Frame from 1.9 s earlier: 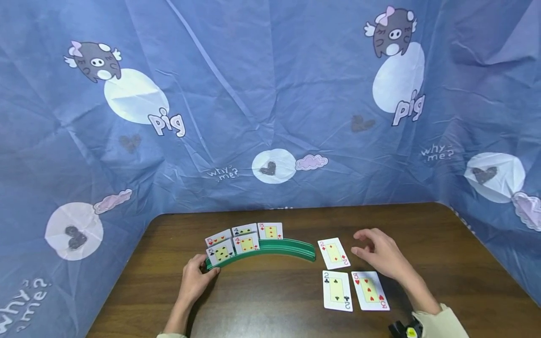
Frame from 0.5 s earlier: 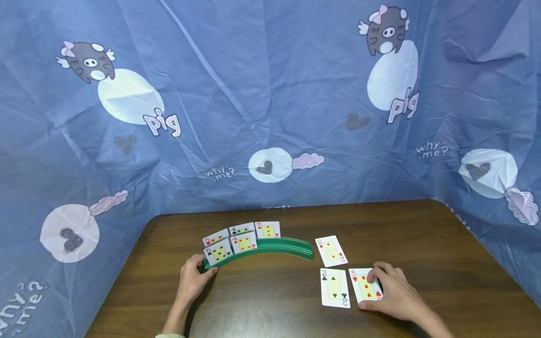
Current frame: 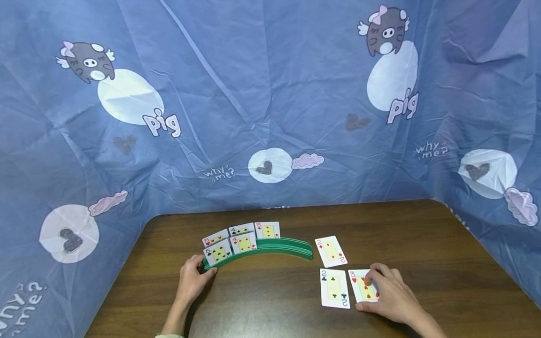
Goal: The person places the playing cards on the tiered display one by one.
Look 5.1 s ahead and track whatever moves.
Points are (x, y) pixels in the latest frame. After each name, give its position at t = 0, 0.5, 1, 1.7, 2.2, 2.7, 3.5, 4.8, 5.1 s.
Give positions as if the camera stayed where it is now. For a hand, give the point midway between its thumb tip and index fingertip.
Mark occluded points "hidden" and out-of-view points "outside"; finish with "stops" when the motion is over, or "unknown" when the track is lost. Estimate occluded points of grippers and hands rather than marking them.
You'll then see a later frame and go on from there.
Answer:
red hearts playing card: (366, 287) (372, 293) (373, 294) (363, 247) (321, 233) (293, 230) (272, 233) (270, 240) (270, 240)
right hand: (353, 290) (355, 281) (362, 276) (360, 236) (321, 223) (294, 219) (274, 222) (271, 230) (272, 230)

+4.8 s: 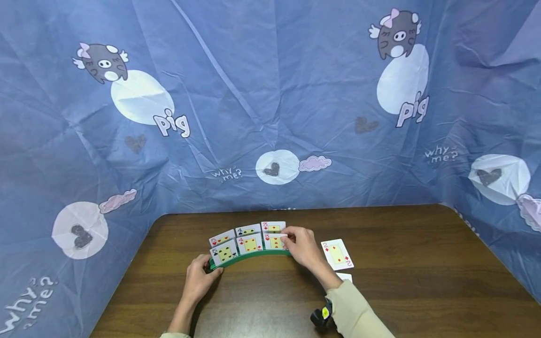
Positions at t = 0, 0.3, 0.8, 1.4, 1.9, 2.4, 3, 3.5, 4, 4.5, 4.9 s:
right hand: (278, 232) (278, 232) (297, 223) (321, 222) (328, 234) (329, 246) (327, 253) stops

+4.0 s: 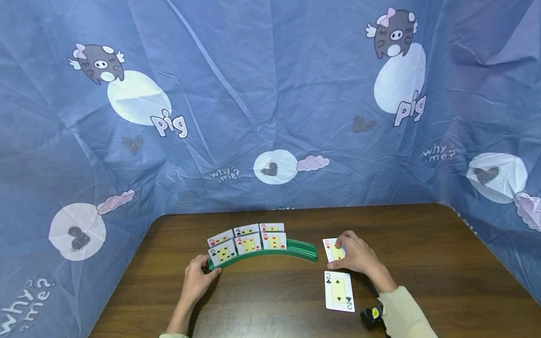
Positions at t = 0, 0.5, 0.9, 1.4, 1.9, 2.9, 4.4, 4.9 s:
two of diamonds playing card: (338, 252) (338, 252) (338, 251) (339, 252) (338, 252) (341, 250) (326, 225) (311, 224)
right hand: (326, 253) (327, 254) (327, 254) (327, 255) (328, 255) (330, 243) (325, 216) (310, 215)

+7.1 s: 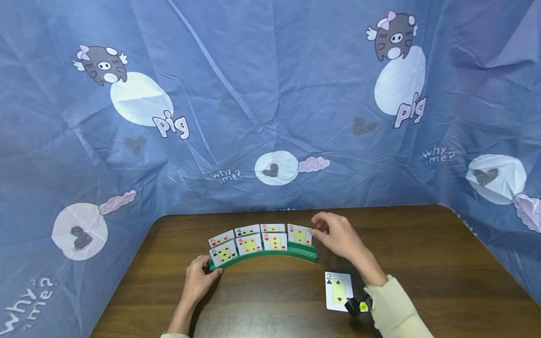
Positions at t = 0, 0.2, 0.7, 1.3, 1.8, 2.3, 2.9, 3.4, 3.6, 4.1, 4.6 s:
right hand: (307, 225) (313, 224) (321, 245) (327, 269) (329, 283) (328, 291) (327, 291) (327, 291) (326, 291) (327, 292) (327, 281)

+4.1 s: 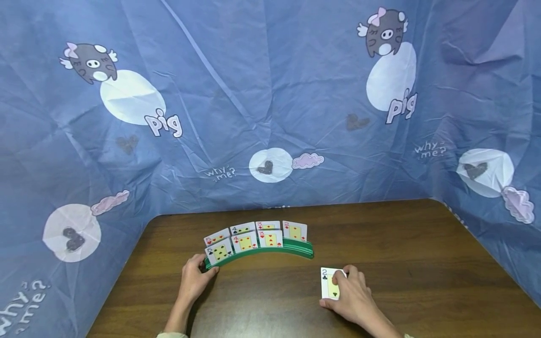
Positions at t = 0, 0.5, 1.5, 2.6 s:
two of clubs playing card: (335, 285) (335, 285) (341, 268) (311, 237)
right hand: (322, 287) (323, 276) (338, 255) (311, 228)

